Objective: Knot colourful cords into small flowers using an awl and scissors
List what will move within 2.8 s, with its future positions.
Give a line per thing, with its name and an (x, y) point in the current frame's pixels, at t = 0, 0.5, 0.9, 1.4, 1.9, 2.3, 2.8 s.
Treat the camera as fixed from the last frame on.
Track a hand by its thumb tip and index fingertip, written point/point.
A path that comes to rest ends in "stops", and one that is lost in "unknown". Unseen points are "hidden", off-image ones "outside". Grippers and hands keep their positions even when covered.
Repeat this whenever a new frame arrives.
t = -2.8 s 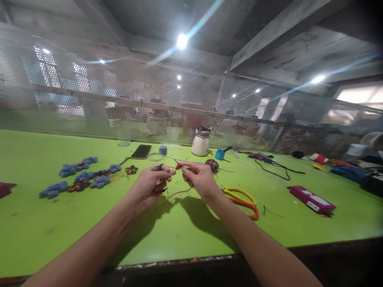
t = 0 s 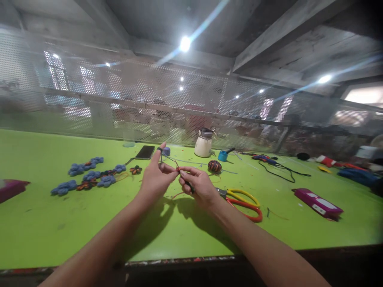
dark-handled awl: (189, 184) (196, 184) (203, 184) (208, 187) (207, 187) (208, 188) (196, 184)
left hand: (179, 173)/(165, 146) (180, 173)/(167, 148) (182, 172)/(167, 145) (180, 171)/(168, 147) (181, 172)/(171, 149) (181, 173)/(168, 146) (179, 172)/(176, 156)
right hand: (179, 173)/(176, 170) (185, 174)/(180, 168) (190, 174)/(184, 170) (190, 174)/(184, 170) (189, 174)/(183, 171) (189, 174)/(184, 171) (184, 174)/(179, 169)

